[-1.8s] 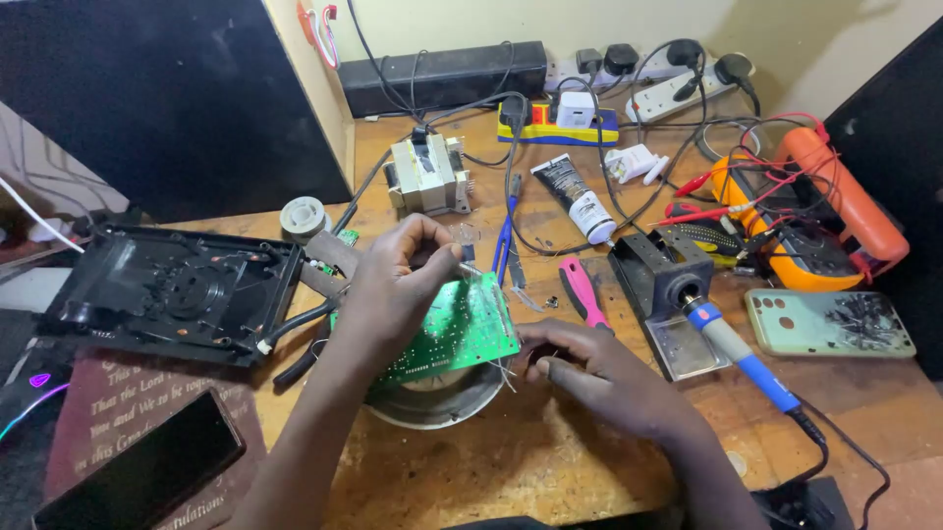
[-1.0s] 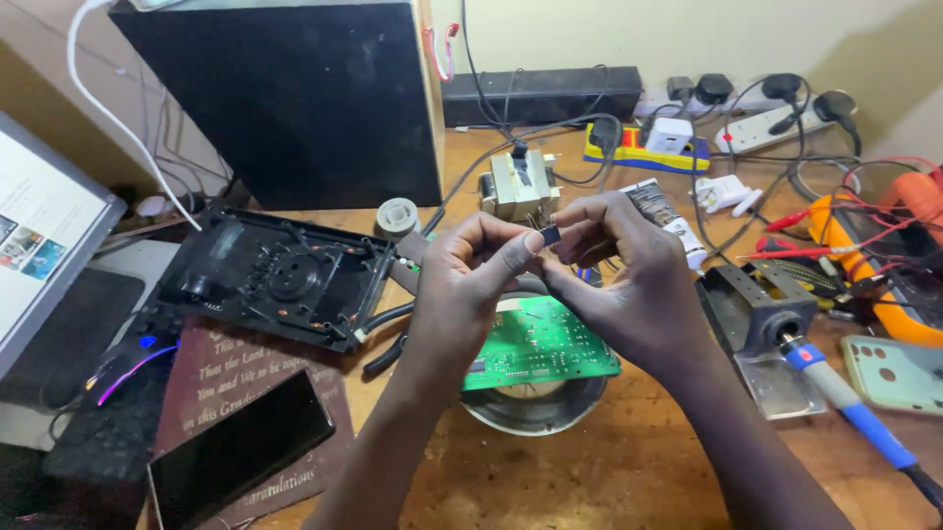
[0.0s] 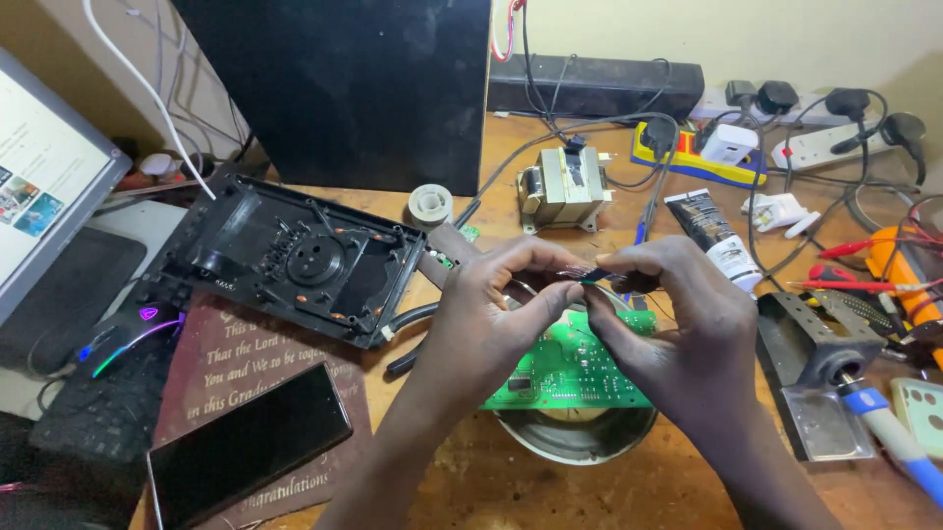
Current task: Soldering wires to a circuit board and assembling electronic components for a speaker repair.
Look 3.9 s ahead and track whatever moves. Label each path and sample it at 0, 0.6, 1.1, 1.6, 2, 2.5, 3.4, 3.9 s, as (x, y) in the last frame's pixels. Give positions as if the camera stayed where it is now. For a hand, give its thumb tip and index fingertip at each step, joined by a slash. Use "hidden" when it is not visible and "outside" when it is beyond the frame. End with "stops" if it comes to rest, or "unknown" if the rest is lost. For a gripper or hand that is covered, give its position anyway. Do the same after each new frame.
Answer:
small dark chip module with wire leads: (592, 275) (587, 290) (583, 289) (583, 299) (587, 303) (554, 328) stops
left hand: (578, 287)/(581, 276) (615, 319)/(594, 275) (589, 312)/(595, 269) (569, 289)/(592, 273) (539, 270)/(548, 257) (519, 410)/(525, 314) stops
right hand: (586, 283)/(604, 265) (597, 305)/(608, 283) (596, 315)/(595, 291) (586, 314)/(592, 291) (588, 322)/(587, 293) (559, 345)/(551, 324) (560, 353)/(555, 322) (562, 349)/(557, 318)

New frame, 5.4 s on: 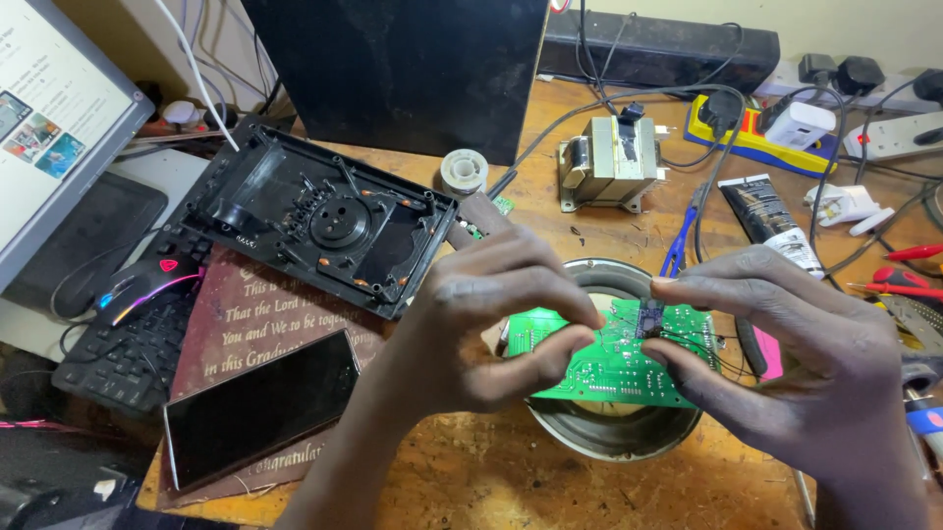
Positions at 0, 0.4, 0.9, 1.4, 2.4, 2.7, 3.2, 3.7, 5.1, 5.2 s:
small dark chip module with wire leads: (650, 318) (645, 321) (650, 323) (655, 323) (644, 317) (621, 351) (606, 356) stops
green circuit board: (611, 353) (611, 353) (611, 353) (611, 353) (611, 353) (611, 353) (611, 353) (653, 368) (627, 323) (625, 320)
round metal speaker frame: (611, 365) (611, 365) (611, 365) (611, 365) (611, 365) (611, 365) (611, 365) (616, 372) (603, 341) (602, 339)
pink-handled screwdriver: (769, 368) (769, 368) (769, 368) (769, 368) (769, 368) (769, 368) (769, 368) (769, 368) (758, 396) (754, 400)
left hand: (592, 331)/(590, 329) (610, 360)/(631, 343) (599, 344)/(601, 342) (594, 340)/(600, 341) (544, 271)/(553, 277) (542, 254)/(546, 263) (643, 304)/(646, 294) (620, 505)/(682, 291) (603, 448)/(643, 255) (601, 447)/(640, 259)
right hand: (649, 347)/(662, 287) (643, 351)/(658, 293) (647, 353)/(662, 294) (651, 353)/(664, 299) (644, 352)/(646, 304) (615, 378)/(614, 347) (735, 364)/(745, 326) (865, 418)/(862, 386) (761, 422)/(770, 372) (763, 436)/(765, 379)

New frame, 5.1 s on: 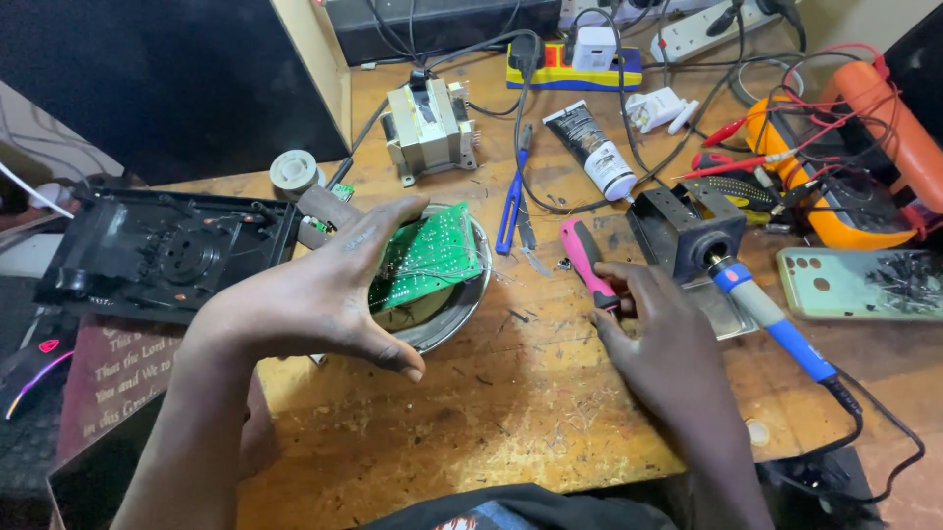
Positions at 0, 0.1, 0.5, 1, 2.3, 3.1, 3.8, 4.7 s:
green circuit board: (420, 262) (419, 260) (433, 279) (448, 290) (429, 301) stops
round metal speaker frame: (417, 286) (416, 284) (428, 299) (437, 309) (427, 310) stops
pink-handled screwdriver: (604, 297) (601, 301) (547, 302) (593, 318) (586, 331) stops
black soldering iron stand: (693, 250) (693, 250) (693, 250) (693, 250) (721, 239) (678, 254) (665, 255) (666, 260)
blue and grey soldering iron: (769, 318) (769, 318) (769, 318) (769, 318) (842, 272) (795, 279) (774, 287) (763, 303)
left hand: (416, 377)/(427, 199) (415, 377)/(426, 203) (431, 398)/(440, 218) (450, 416)/(456, 224) (461, 289)/(439, 189) (446, 263)/(427, 194) (429, 259)/(415, 199) (426, 256)/(417, 211)
right hand: (598, 318)/(598, 272) (602, 330)/(594, 280) (551, 323)/(536, 282) (600, 336)/(588, 297) (738, 309)/(794, 323) (689, 330)/(759, 321) (675, 333)/(722, 316) (670, 326)/(697, 344)

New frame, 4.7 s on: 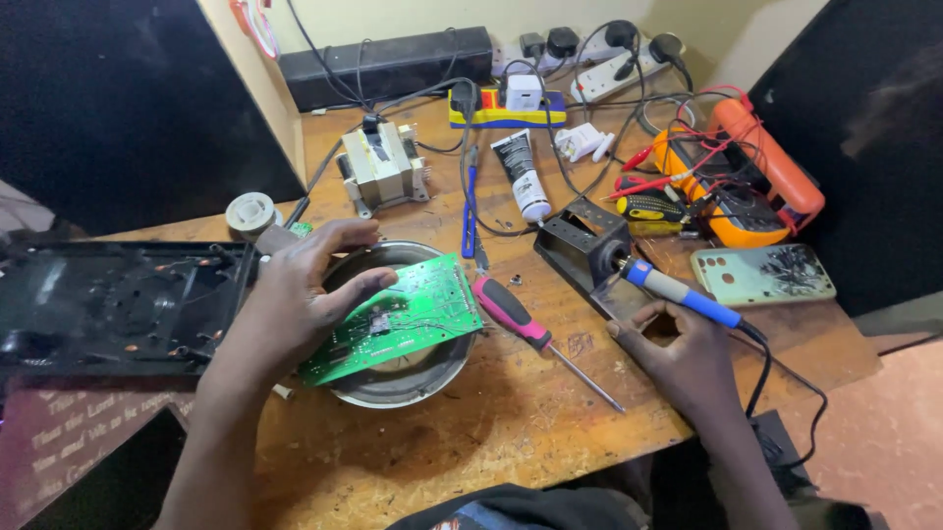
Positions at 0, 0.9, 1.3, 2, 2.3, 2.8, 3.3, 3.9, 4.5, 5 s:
small dark chip module with wire leads: (379, 322) (379, 322) (379, 322) (379, 322) (351, 376) (346, 383) (350, 349) stops
green circuit board: (392, 319) (392, 319) (392, 319) (388, 326) (366, 365) (357, 374) (361, 346) stops
round metal speaker frame: (390, 328) (390, 328) (390, 328) (392, 335) (366, 370) (361, 382) (363, 373) (396, 344) stops
pink-handled screwdriver: (539, 337) (539, 337) (539, 337) (539, 337) (539, 337) (539, 337) (530, 329) (510, 366) stops
black soldering iron stand: (600, 265) (603, 262) (606, 262) (604, 262) (605, 260) (574, 260) stops
blue and grey soldering iron: (679, 293) (693, 290) (697, 288) (688, 292) (688, 291) (689, 318) stops
thin solder wire with coiled clump: hidden hidden hidden hidden hidden hidden hidden hidden (412, 121) (366, 60)
left hand: (390, 276)/(378, 238) (402, 262)/(394, 240) (423, 256)/(405, 233) (380, 249)/(395, 251) (346, 276)/(366, 270) (348, 286)/(370, 283) (362, 279)/(379, 278) (385, 240)/(407, 236) (386, 170)/(393, 130) (326, 73)/(335, 47)
right hand: (611, 323)/(634, 337) (635, 315)/(640, 323) (643, 310)/(637, 314) (618, 321)/(647, 295) (617, 319)/(647, 292) (616, 345)/(636, 313) (521, 331)/(523, 306) (478, 193)/(488, 176) (437, 128)/(417, 126) (404, 50)/(390, 35)

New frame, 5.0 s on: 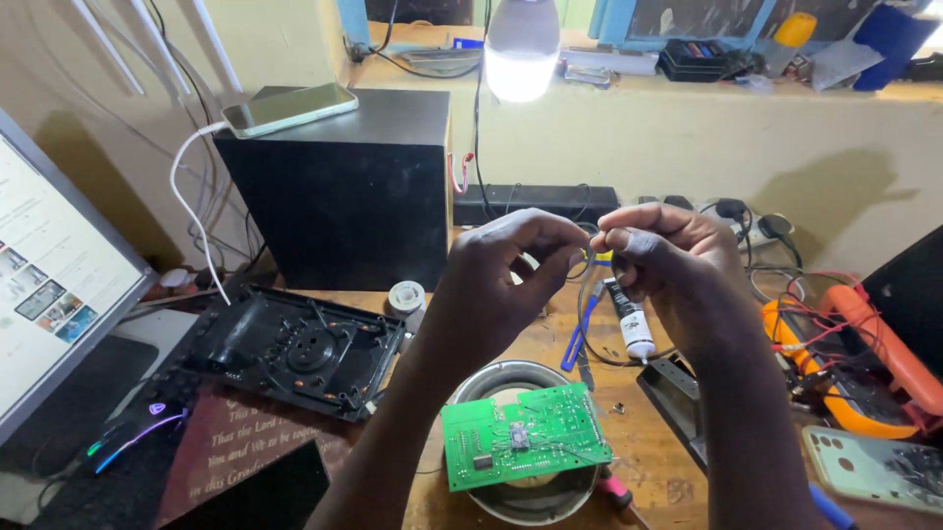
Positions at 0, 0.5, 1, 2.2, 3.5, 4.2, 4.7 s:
thin solder wire with coiled clump: (592, 243) (614, 245) (598, 257) (587, 279) (592, 269) (598, 253) (584, 243)
black-handled pliers: hidden hidden hidden (422, 387) (414, 413) (430, 383) hidden
left hand: (580, 254)/(588, 240) (592, 262)/(596, 239) (589, 262)/(602, 264) (577, 282)/(579, 286) (418, 373)/(439, 372) (413, 381)/(409, 363) (548, 249)/(567, 254)
right hand: (612, 237)/(599, 223) (641, 251)/(625, 241) (597, 277)/(583, 260) (584, 282)/(587, 283) (610, 239)/(633, 244) (603, 253)/(613, 247) (602, 260)/(606, 263)

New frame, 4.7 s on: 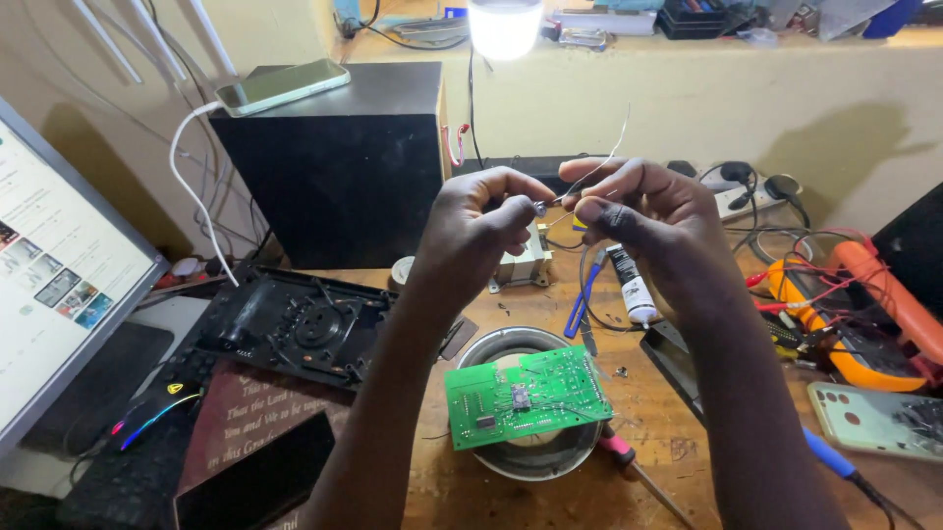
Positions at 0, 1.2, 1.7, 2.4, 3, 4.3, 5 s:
blue and grey soldering iron: (825, 453) (825, 453) (825, 453) (825, 453) (825, 453) (825, 453) (796, 417)
thin solder wire with coiled clump: (567, 194) (549, 153) (562, 154) (600, 131) (589, 197) (498, 238) (508, 244)
left hand: (532, 203)/(552, 208) (535, 166)/(537, 147) (557, 162)/(552, 145) (594, 190)/(569, 143) (614, 212)/(598, 232) (562, 187)/(564, 191) (580, 193)/(585, 198)
right hand: (585, 209)/(589, 213) (578, 178)/(594, 178) (569, 185)/(586, 186) (629, 167)/(623, 161) (603, 202)/(597, 193) (631, 215)/(624, 183) (736, 416)/(726, 420)

